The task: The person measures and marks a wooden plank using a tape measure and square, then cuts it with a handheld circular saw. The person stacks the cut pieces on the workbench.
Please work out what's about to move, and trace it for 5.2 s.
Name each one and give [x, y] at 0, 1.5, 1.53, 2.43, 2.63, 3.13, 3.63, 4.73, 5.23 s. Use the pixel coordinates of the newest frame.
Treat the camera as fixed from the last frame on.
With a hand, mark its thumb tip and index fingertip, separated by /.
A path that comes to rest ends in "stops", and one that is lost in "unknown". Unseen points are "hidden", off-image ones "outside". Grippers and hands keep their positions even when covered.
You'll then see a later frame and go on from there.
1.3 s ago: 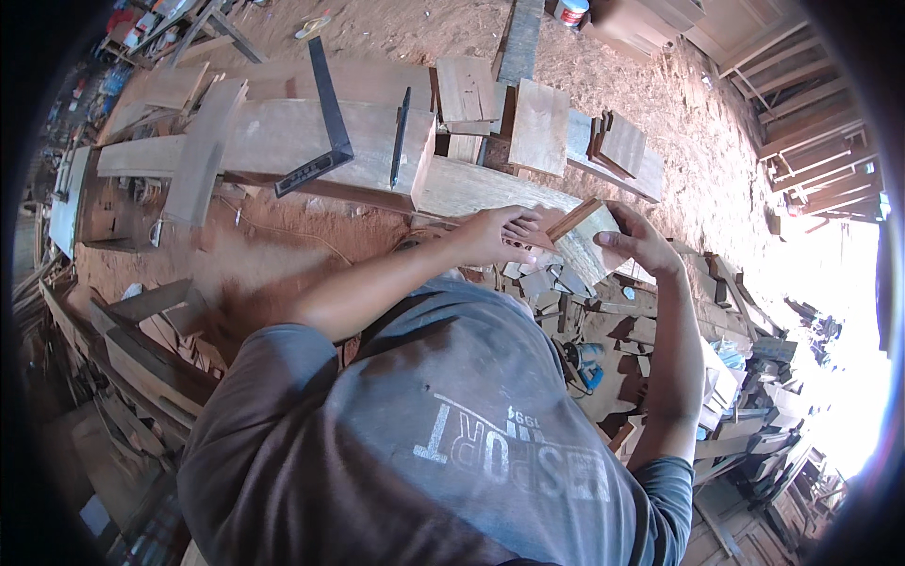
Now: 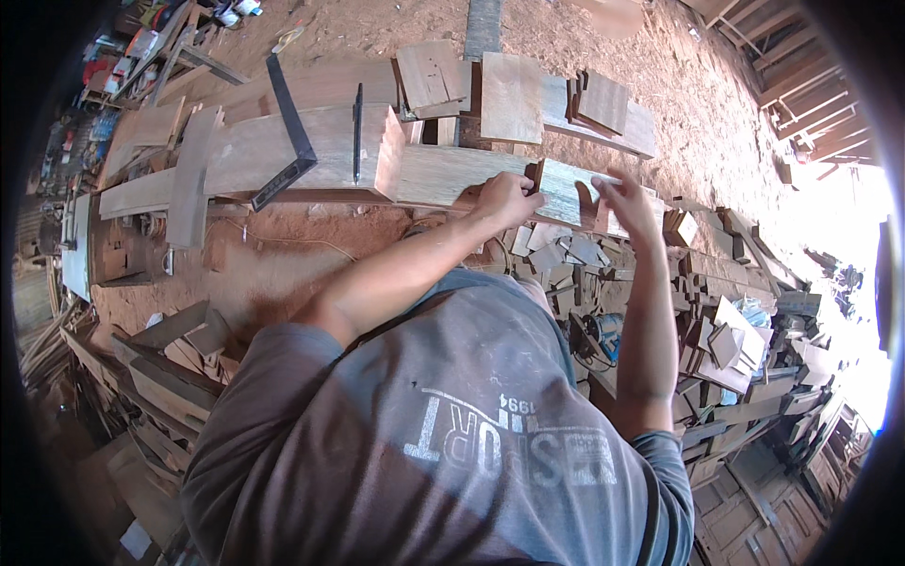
left hand: [547, 201]/[528, 189] [553, 203]/[531, 190] [553, 203]/[530, 190] [551, 200]/[529, 188] [551, 210]/[523, 182] [533, 222]/[529, 185] [530, 219]/[528, 184] [496, 228]/[500, 199] [318, 168]/[301, 148]
right hand: [592, 181]/[608, 172] [597, 203]/[595, 210] [596, 202]/[595, 210] [597, 200]/[596, 207] [614, 211]/[608, 210] [580, 237]/[593, 226] [581, 236]/[591, 228] [609, 250]/[610, 246] [363, 154]/[402, 149]

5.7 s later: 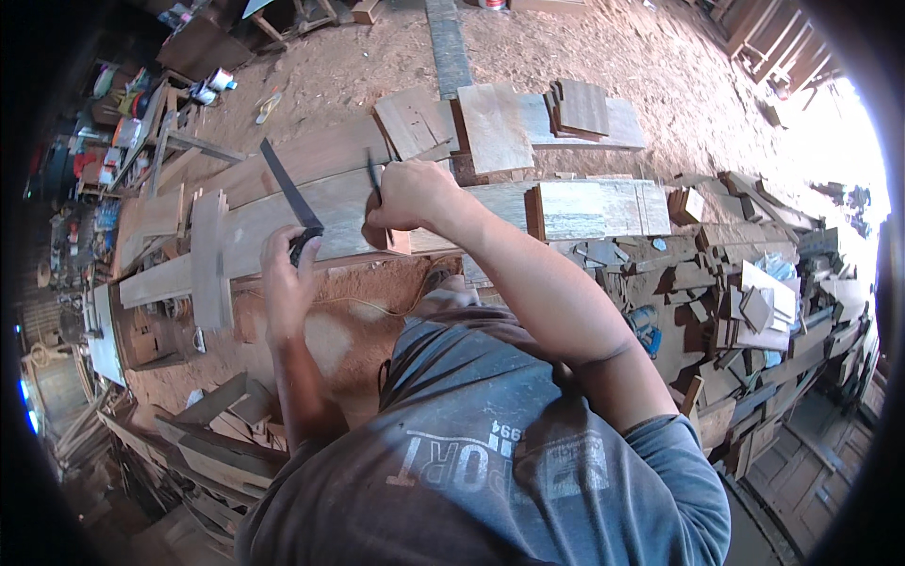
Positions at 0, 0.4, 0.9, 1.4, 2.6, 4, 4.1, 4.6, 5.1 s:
metal try square: [294, 201] [462, 164] [542, 244] [553, 229] [352, 198] stops
dark blue carpenter's pencil: [375, 181] [595, 257] [639, 304] [627, 296] [569, 495] [646, 217] [645, 218] [643, 218] [643, 229]
yellow and black tape measure: hidden hidden hidden hidden [583, 496] [635, 198] [633, 200] stops
left hand: [313, 237]/[299, 230] [372, 205]/[374, 179] [507, 236]/[495, 220] [535, 228]/[525, 224] [603, 329]/[613, 317] [555, 213]/[525, 196] [555, 215]/[529, 197] [555, 219]/[545, 202] [555, 220]/[545, 207]
right hand: [381, 229]/[397, 213] [569, 223]/[553, 213] [620, 253]/[606, 259] [614, 250]/[595, 251] [585, 483]/[599, 499] [631, 202]/[628, 193] [630, 201]/[628, 193] [628, 205]/[623, 195] [620, 213]/[622, 193]

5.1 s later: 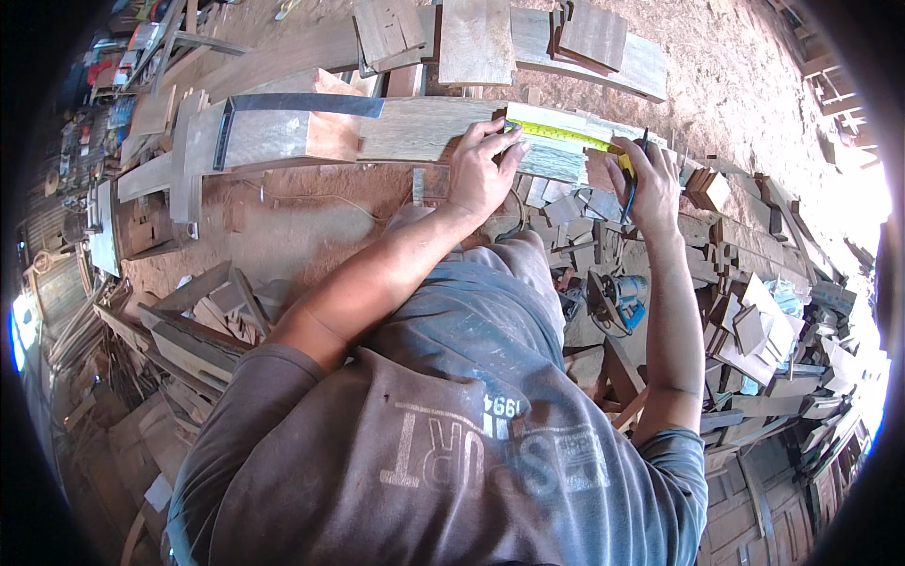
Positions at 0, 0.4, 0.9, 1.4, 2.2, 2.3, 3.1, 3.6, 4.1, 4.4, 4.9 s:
metal try square: [283, 102] [283, 102] [283, 102] [283, 102] [283, 102] [283, 102] [283, 102] [302, 100] [293, 78] [468, 68] [549, 117]
dark blue carpenter's pencil: [632, 188] [631, 207] [613, 178] [612, 179] [633, 192] [628, 193] hidden hidden [604, 329] [585, 245] [576, 203]
yellow and black tape measure: [629, 158] [628, 169] [643, 176] [643, 176] [629, 173] [628, 172] [572, 398] [484, 459] hidden hidden hidden
left hand: [526, 149]/[518, 132] [524, 150]/[518, 133] [524, 149]/[519, 132] [525, 149]/[520, 132] [525, 149]/[519, 132] [525, 148]/[516, 128] [416, 125]/[408, 75] [243, 114]/[232, 97] [231, 100]/[219, 91] [434, 131]/[432, 105] [515, 198]/[546, 188]
right hand: [612, 162]/[621, 140] [628, 162]/[628, 139] [574, 154]/[582, 151] [573, 155]/[583, 154] [615, 185]/[635, 146] [617, 181]/[635, 144] [572, 389]/[587, 404] [510, 452]/[514, 467] [617, 303]/[631, 306] [597, 206]/[604, 190] [574, 187]/[576, 160]

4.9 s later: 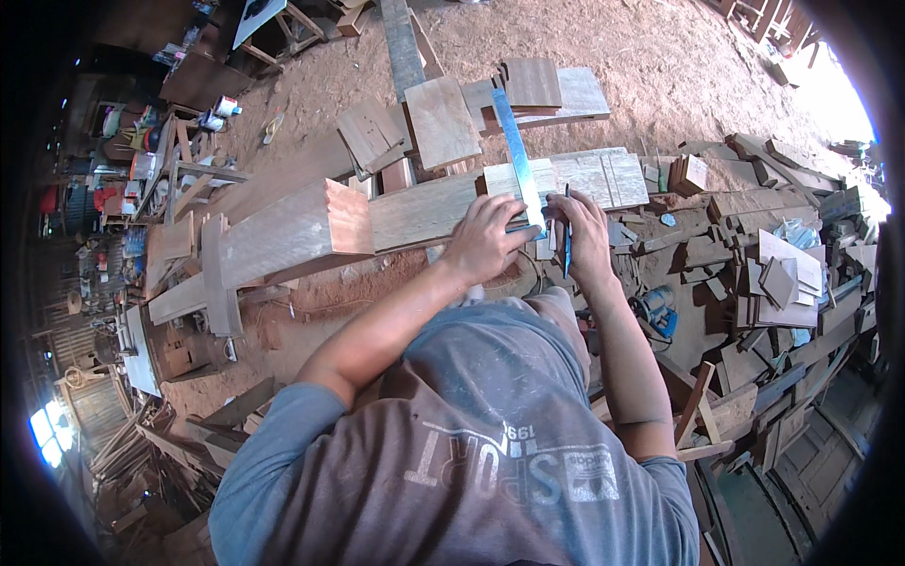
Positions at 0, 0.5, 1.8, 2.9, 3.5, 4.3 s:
metal try square: [522, 170] [525, 160] [534, 166] [567, 495] [557, 512] hidden
dark blue carpenter's pencil: [567, 233] [573, 235] [606, 240] [506, 505] hidden hidden
left hand: [516, 247]/[538, 229] [518, 240]/[539, 226] [523, 241]/[541, 222] [511, 232]/[507, 164] stops
right hand: [561, 221]/[554, 197] [562, 224]/[556, 200] [573, 237]/[570, 233] [520, 500]/[527, 495] [499, 519]/[502, 525] [551, 529]/[553, 537]

